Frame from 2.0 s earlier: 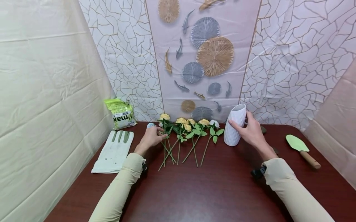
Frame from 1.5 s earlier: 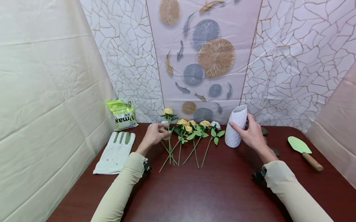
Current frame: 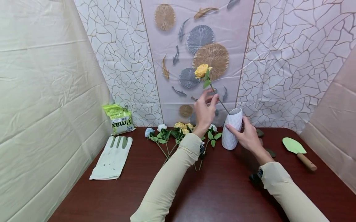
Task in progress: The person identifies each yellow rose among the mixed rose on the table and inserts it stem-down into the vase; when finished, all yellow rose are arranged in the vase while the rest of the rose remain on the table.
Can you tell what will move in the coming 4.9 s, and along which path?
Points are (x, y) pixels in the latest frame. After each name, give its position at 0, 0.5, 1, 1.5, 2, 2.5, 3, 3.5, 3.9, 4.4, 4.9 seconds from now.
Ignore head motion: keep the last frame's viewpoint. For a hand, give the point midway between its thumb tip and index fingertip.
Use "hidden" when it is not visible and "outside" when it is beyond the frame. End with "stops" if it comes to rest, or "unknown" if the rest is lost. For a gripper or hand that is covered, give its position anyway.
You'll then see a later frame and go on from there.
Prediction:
yellow rose: (210, 84) (233, 93) (238, 101) (232, 100) stops
yellow rose: (184, 133) (184, 133) (184, 133) (184, 133) (184, 133) (184, 133) (182, 139) (184, 136) (186, 124) (179, 107) (179, 96)
left hand: (219, 93) (236, 107) (237, 112) (214, 115) (182, 127) (180, 141) (180, 145) (183, 141) (188, 131) (188, 114) (191, 101)

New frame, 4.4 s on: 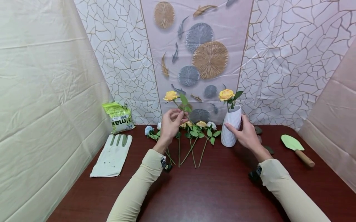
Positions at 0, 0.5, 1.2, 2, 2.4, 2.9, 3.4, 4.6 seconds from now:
yellow rose: (179, 105) (179, 94) (196, 88) (221, 88) (227, 91) (226, 95) stops
left hand: (187, 112) (191, 98) (206, 93) (227, 99) (231, 104) (232, 108) (224, 113) (181, 134)

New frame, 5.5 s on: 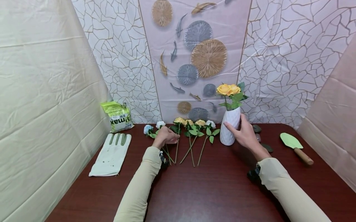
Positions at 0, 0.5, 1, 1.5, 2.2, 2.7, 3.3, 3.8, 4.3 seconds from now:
yellow rose: (179, 130) (180, 118) (183, 102) (186, 89) (191, 77) (193, 73) (201, 71) (205, 80) (211, 86)
left hand: (182, 137) (185, 127) (190, 114) (196, 101) (205, 88) (207, 86) (214, 86) (218, 94) (224, 102)

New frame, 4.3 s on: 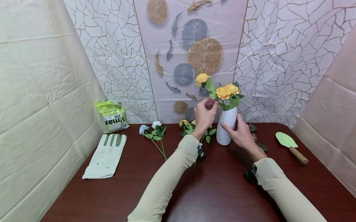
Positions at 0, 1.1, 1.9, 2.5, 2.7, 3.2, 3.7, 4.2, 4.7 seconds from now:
yellow rose: (207, 86) (215, 90) stops
yellow rose: (194, 124) (194, 124) (194, 124) (194, 124) (194, 124) (194, 124) (192, 134) (192, 127) (190, 109)
left hand: (221, 102) (222, 100) (222, 104) (195, 122) (195, 130) (194, 140) (194, 142) (194, 136) (198, 122)

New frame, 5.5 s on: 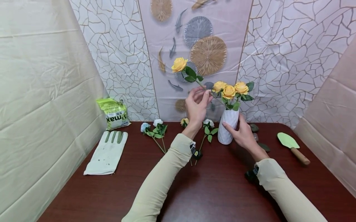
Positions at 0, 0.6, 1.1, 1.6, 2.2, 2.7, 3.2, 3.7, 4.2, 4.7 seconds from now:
yellow rose: (190, 73) (195, 75) (205, 83) (204, 91) (213, 89) (217, 84) (222, 86) (217, 88) stops
left hand: (210, 90) (214, 90) (220, 98) (224, 104) (225, 105) (225, 101) (228, 108) (218, 111) (191, 123) (190, 134)

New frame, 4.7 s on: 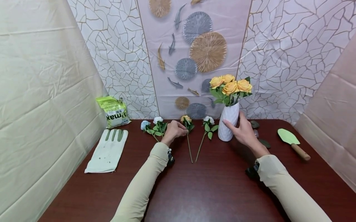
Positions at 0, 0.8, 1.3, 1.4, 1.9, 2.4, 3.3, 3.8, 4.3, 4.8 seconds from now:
yellow rose: (187, 127) (188, 128) (189, 121) (189, 116) (181, 92) (195, 79) (214, 82) (227, 86) (230, 88) (237, 90)
left hand: (190, 131) (192, 137) (194, 129) (195, 124) (199, 100) (212, 89) (224, 93) (232, 100) (230, 99) (237, 95)

